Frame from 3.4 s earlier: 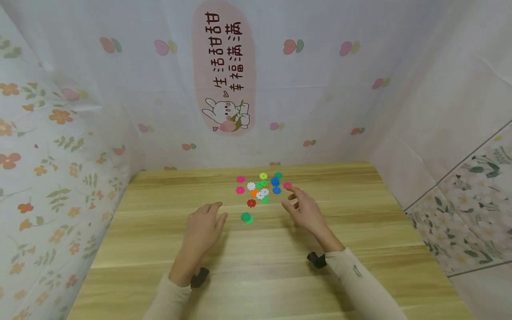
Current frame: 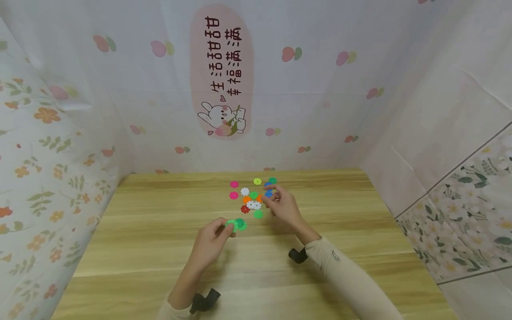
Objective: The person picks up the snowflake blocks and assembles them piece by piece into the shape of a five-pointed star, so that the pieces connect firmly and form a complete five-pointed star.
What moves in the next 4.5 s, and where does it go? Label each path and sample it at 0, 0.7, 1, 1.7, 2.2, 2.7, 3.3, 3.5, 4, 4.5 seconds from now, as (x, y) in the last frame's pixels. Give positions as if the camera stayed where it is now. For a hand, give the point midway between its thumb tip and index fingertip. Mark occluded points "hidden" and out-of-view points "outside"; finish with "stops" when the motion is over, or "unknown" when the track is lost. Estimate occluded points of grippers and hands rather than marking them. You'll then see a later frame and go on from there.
light green snowflake block: (231, 225) (229, 227) (228, 227) (231, 225) (233, 224) (239, 222) (243, 220) (244, 221) (242, 224) (243, 225)
white snowflake block: (250, 204) (250, 204) (250, 204) (252, 205) (255, 208) (258, 212) (257, 224) (257, 224) (254, 226) (253, 228)
left hand: (237, 229) (233, 230) (233, 230) (236, 229) (238, 227) (243, 224) (247, 224) (249, 226) (248, 229) (248, 231)
right hand: (264, 195) (257, 198) (254, 203) (253, 207) (257, 210) (261, 216) (258, 226) (257, 226) (254, 227) (254, 229)

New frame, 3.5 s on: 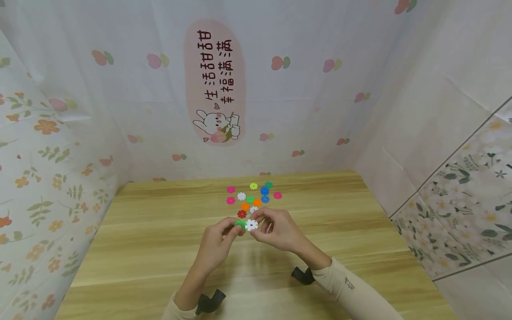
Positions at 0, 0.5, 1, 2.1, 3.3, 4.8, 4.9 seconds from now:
light green snowflake block: (240, 223) (238, 226) (239, 228) (219, 224) (221, 224) (233, 222) (234, 222)
white snowflake block: (251, 225) (249, 227) (248, 228) (228, 222) (230, 221) (241, 226) (241, 227)
dark green snowflake block: (236, 227) (236, 227) (236, 227) (236, 227) (237, 227) (249, 217) (248, 219)
left hand: (245, 228) (244, 231) (244, 233) (224, 228) (226, 227) (237, 228) (238, 228)
right hand: (253, 228) (250, 229) (250, 231) (241, 222) (238, 229) (250, 221) (249, 222)

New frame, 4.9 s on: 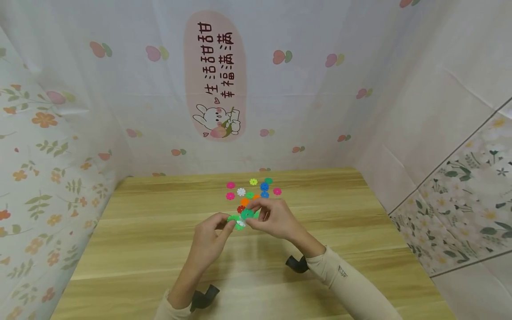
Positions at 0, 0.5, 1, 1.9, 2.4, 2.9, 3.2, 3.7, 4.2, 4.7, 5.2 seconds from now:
light green snowflake block: (234, 218) (234, 218) (238, 221) (231, 224) (226, 224) (216, 226) (217, 223) (218, 222) (219, 223) (229, 248) (233, 261)
white snowflake block: (241, 222) (241, 223) hidden hidden (237, 225) (228, 226) (228, 221) (229, 220) (231, 221) (236, 251) (240, 262)
dark green snowflake block: (248, 214) (246, 218) (247, 220) (241, 220) (235, 219) (224, 221) (223, 216) (223, 216) (226, 217) (235, 245) (239, 255)
left hand: (237, 224) (238, 224) (241, 226) (242, 226) (234, 226) (224, 227) (224, 224) (225, 223) (227, 224) (231, 246) (235, 255)
right hand: (249, 218) (247, 222) (247, 223) (242, 223) (246, 205) (252, 203) (259, 212) (258, 216) stops

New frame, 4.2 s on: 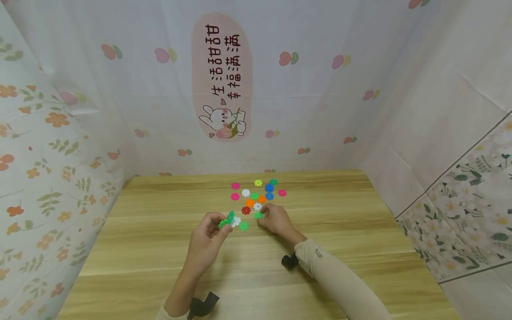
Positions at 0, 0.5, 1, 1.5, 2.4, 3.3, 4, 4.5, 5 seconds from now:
light green snowflake block: (224, 223) (234, 249) (237, 261) stops
white snowflake block: (235, 221) (240, 251) (243, 262) stops
dark green snowflake block: (230, 217) (239, 245) (243, 256) stops
light green snowflake block: (258, 215) (258, 215) (257, 216) (249, 220) (227, 230) (222, 227) (229, 225) (233, 224) (241, 223)
left hand: (231, 224) (235, 247) (239, 256) (238, 241) (230, 234) (225, 230) (231, 229) (236, 226) (244, 226)
right hand: (262, 218) (260, 217) (260, 218) (251, 223) (242, 219) (246, 228) (248, 231) (253, 226) (254, 227)

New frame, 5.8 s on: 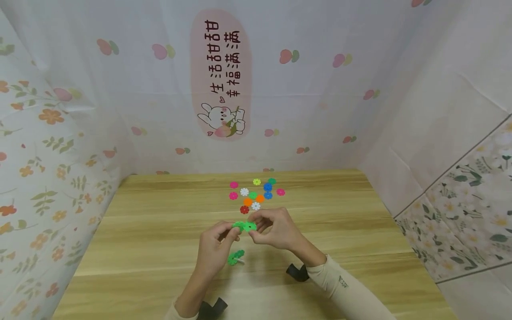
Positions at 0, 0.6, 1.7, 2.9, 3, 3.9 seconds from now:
light green snowflake block: (239, 226) (233, 221) (225, 223) (231, 221) (230, 220) (237, 216)
light green snowflake block: (250, 227) (244, 223) (235, 224) (241, 223) (240, 222) (245, 223)
light green snowflake block: (253, 195) (253, 195) (253, 195) (252, 196) (252, 197) (249, 215)
left hand: (243, 230) (237, 224) (227, 227) (233, 223) (231, 222) (240, 218)
right hand: (251, 229) (245, 226) (265, 194) (255, 198) (255, 199) (252, 218)

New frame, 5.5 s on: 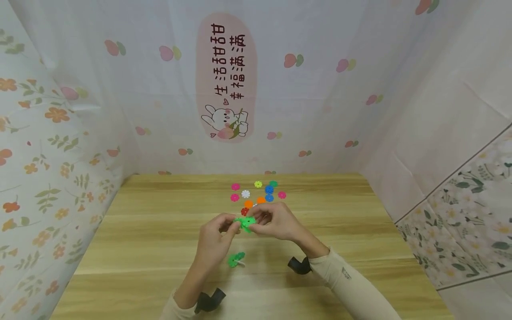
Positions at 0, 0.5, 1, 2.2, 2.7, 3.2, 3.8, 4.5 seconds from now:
light green snowflake block: (239, 220) (233, 234) (234, 240) (232, 243) (232, 243) hidden hidden hidden
light green snowflake block: (246, 228) (237, 239) (240, 246) (235, 248) hidden hidden hidden hidden
light green snowflake block: (250, 220) (237, 235) (241, 241) stops
pink snowflake block: (282, 195) (282, 195) (282, 195) (282, 196) (264, 208) (244, 233) (239, 234) (233, 233)
left hand: (243, 223) (236, 235) (234, 238) (231, 233) (239, 230) (246, 231) (243, 232) (236, 232)
right hand: (250, 223) (273, 188) (285, 187) (283, 198) (265, 211) (242, 235) (250, 218) (259, 208)

